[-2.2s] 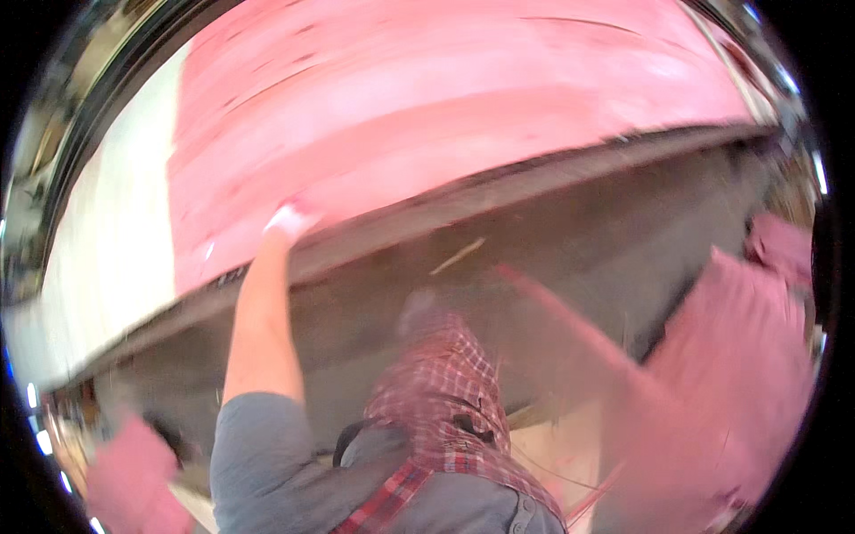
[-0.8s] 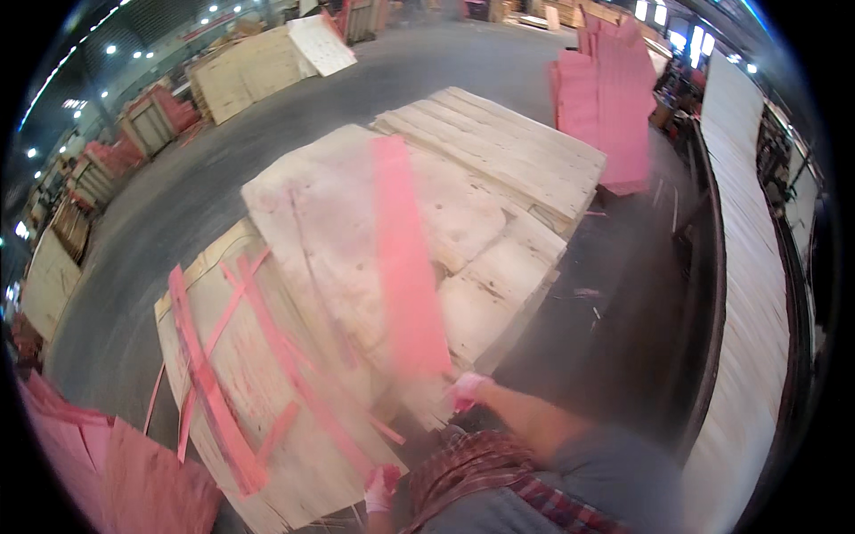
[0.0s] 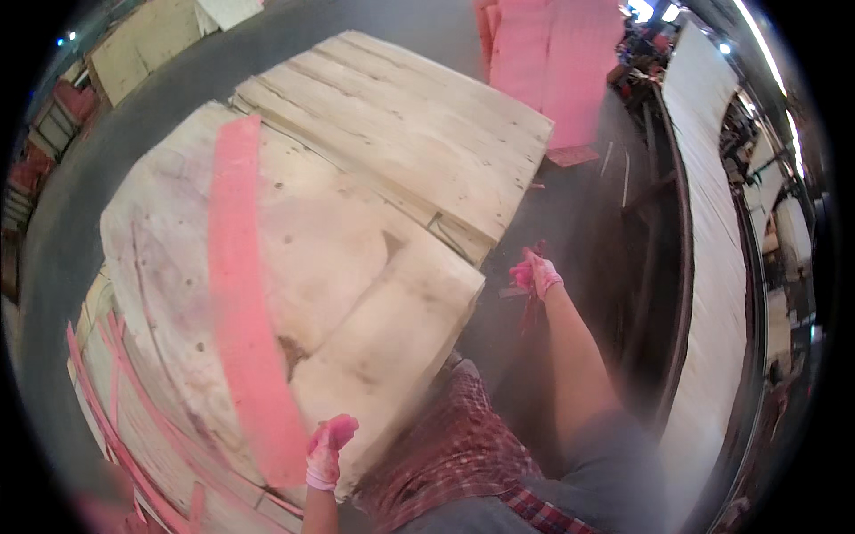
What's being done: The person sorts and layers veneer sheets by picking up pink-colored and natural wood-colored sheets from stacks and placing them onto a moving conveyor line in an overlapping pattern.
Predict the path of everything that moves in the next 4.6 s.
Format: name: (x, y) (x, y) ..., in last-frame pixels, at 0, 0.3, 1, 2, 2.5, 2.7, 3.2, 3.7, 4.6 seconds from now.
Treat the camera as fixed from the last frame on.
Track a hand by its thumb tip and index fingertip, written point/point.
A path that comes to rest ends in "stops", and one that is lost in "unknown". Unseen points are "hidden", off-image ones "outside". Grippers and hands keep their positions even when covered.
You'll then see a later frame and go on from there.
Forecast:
knotty tan veneer sheet: (401, 133) (424, 155) (448, 147) (349, 200) hidden hidden hidden hidden hidden
pink-stained knife: (532, 283) (510, 232) (545, 212) (419, 461) outside outside hidden outside (565, 352)
left hand: (325, 425)/(345, 419) (424, 286)/(421, 281) (465, 197)/(462, 197) (530, 530)/(515, 511) unknown
right hand: (526, 250)/(519, 255) (500, 215)/(500, 226) (545, 204)/(535, 208) (373, 388)/(380, 393) outside outside unknown

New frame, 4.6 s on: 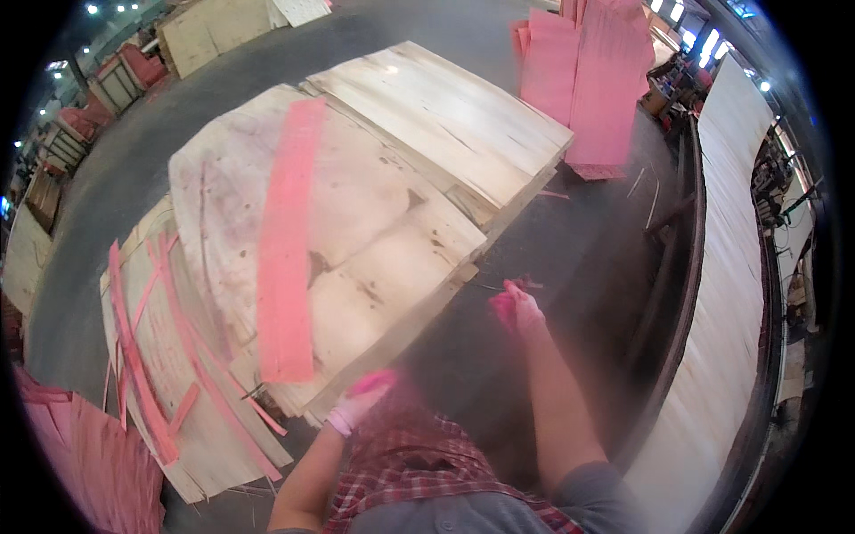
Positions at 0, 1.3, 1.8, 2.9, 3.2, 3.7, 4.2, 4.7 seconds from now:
pale veneer sheet with notched edge: (441, 123) (471, 114) (390, 293) hidden hidden hidden hidden hidden
pink-stained knife: (518, 294) hidden hidden outside outside hidden hidden hidden
left hand: (384, 385)/(387, 374) (459, 182)/(457, 187) (442, 458)/(432, 433) unknown
right hand: (507, 283)/(502, 289) (565, 207)/(556, 211) (455, 308)/(456, 317) outside unknown

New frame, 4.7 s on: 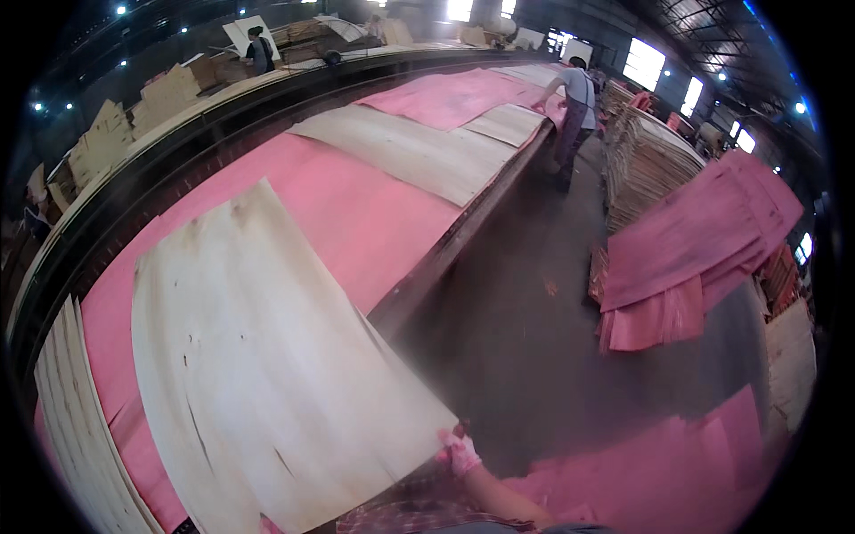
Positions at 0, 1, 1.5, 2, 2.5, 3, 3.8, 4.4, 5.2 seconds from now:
knotty tan veneer sheet: (77, 427) (77, 427) (77, 427) (77, 427) (77, 427) (101, 461) (147, 468) (163, 381) (151, 384)
pale veneer sheet with notched edge: (261, 367) (316, 244) (306, 245) (295, 234) stops
pink-stained knife: (454, 441) hidden hidden hidden (297, 438) (171, 525) (231, 479) (307, 412) (268, 466)
left hand: (275, 521)/(284, 518) (343, 321)/(336, 333) (336, 333)/(329, 340) (344, 295)/(358, 308) (389, 533)/(386, 524) outside outside (202, 509)/(204, 508) outside
right hand: (444, 428)/(444, 431) (461, 212)/(463, 212) (452, 228)/(454, 235) (469, 235)/(461, 239) (270, 436)/(256, 434) (151, 522)/(156, 523) (217, 485)/(224, 481) (285, 406)/(290, 391) (247, 460)/(252, 464)

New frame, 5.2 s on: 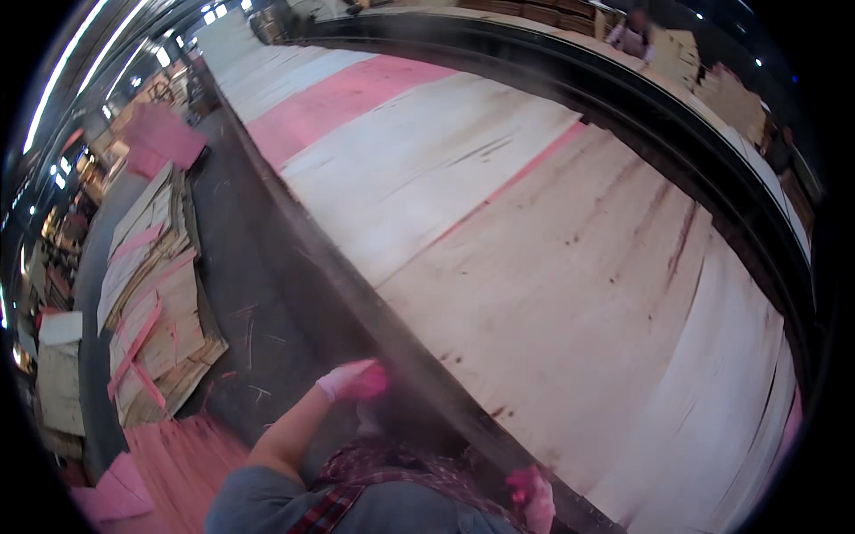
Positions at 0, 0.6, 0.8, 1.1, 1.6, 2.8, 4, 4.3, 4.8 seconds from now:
pale veneer sheet with dark splits: (427, 167) (375, 169) (381, 152) (387, 151) (409, 150) (416, 158) (367, 141) (352, 144) (401, 125)
pink-stained knife: (524, 494) (401, 284) (388, 276) (378, 293) (392, 307) (391, 297) (386, 218) (385, 198) (348, 288)
left hand: (369, 361)/(377, 373) (287, 273)/(301, 281) (299, 241)/(314, 252) (304, 205)/(317, 210) (326, 229)/(327, 230) (311, 214)/(316, 218) (286, 219)/(287, 228) (281, 222)/(281, 233) (310, 102)/(322, 102)
right hand: (530, 473)/(521, 466) (394, 270)/(398, 285) (385, 250)/(388, 261) (383, 262)/(387, 275) (397, 287)/(400, 292) (389, 283)/(387, 292) (419, 216)/(429, 221) (379, 188)/(394, 198) (300, 180)/(310, 185)

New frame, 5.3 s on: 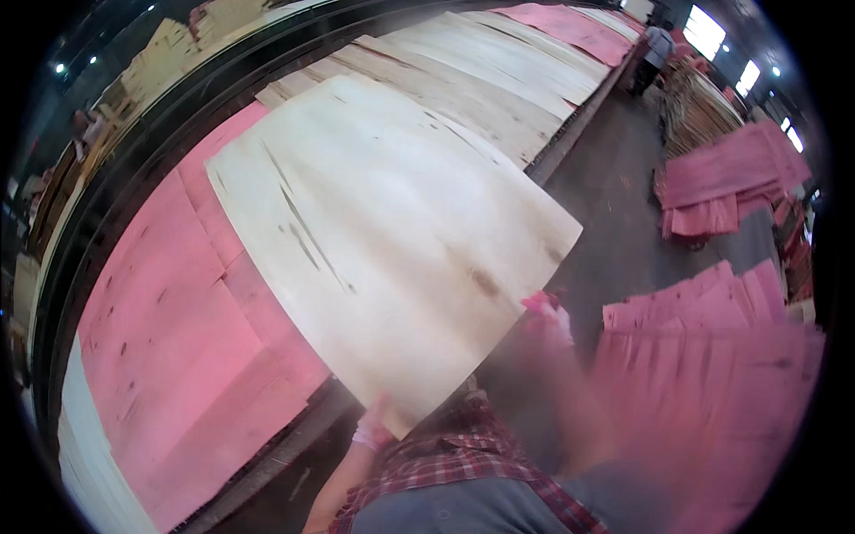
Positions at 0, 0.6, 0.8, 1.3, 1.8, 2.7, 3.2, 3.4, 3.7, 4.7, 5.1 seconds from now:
pale veneer sheet with dark splits: (387, 247) (298, 258) (273, 251) (257, 258) (252, 292) (229, 303) (211, 300) (200, 250) (227, 192) (345, 272) (271, 254)
pink-stained knife: (545, 307) (468, 331) (411, 332) (408, 338) (395, 296) (371, 218) (294, 237) (344, 218) (284, 359) (392, 303) (423, 286)
left hand: (378, 396)/(391, 395) (273, 453)/(262, 446) (231, 430)/(221, 427) (226, 424)/(222, 421) (206, 485)/(196, 492) (290, 476)/(304, 470) (272, 490)/(287, 484) (194, 446)/(199, 428) (151, 375)/(162, 362) (300, 461)/(300, 453) (231, 420)/(228, 420)
right hand: (537, 301)/(533, 297) (461, 300)/(463, 304) (406, 295)/(408, 298) (404, 294)/(405, 300) (444, 295)/(447, 299) (354, 219)/(376, 216) (267, 239)/(285, 241) (311, 207)/(315, 213) (249, 349)/(262, 342) (541, 297)/(541, 307) (410, 276)/(415, 277)

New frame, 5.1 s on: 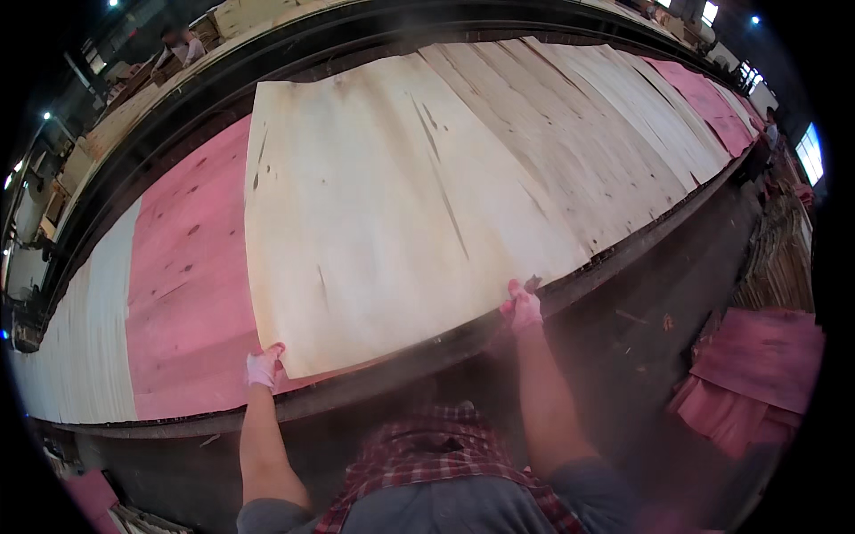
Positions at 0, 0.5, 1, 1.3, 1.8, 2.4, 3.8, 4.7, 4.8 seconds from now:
pale veneer sheet with dark splits: (394, 214) (407, 197) (464, 205) stops
pink-stained knife: (521, 299) (533, 295) (375, 394) (278, 438) (215, 488) outside outside outside outside
left hand: (279, 352)/(276, 350) (297, 351)/(291, 354) (239, 424)/(244, 420) outside outside outside outside outside outside
right hand: (514, 285)/(516, 287) (520, 280)/(522, 285) (343, 365)/(351, 376) (255, 447)/(269, 451) (203, 500)/(214, 498) outside outside outside outside

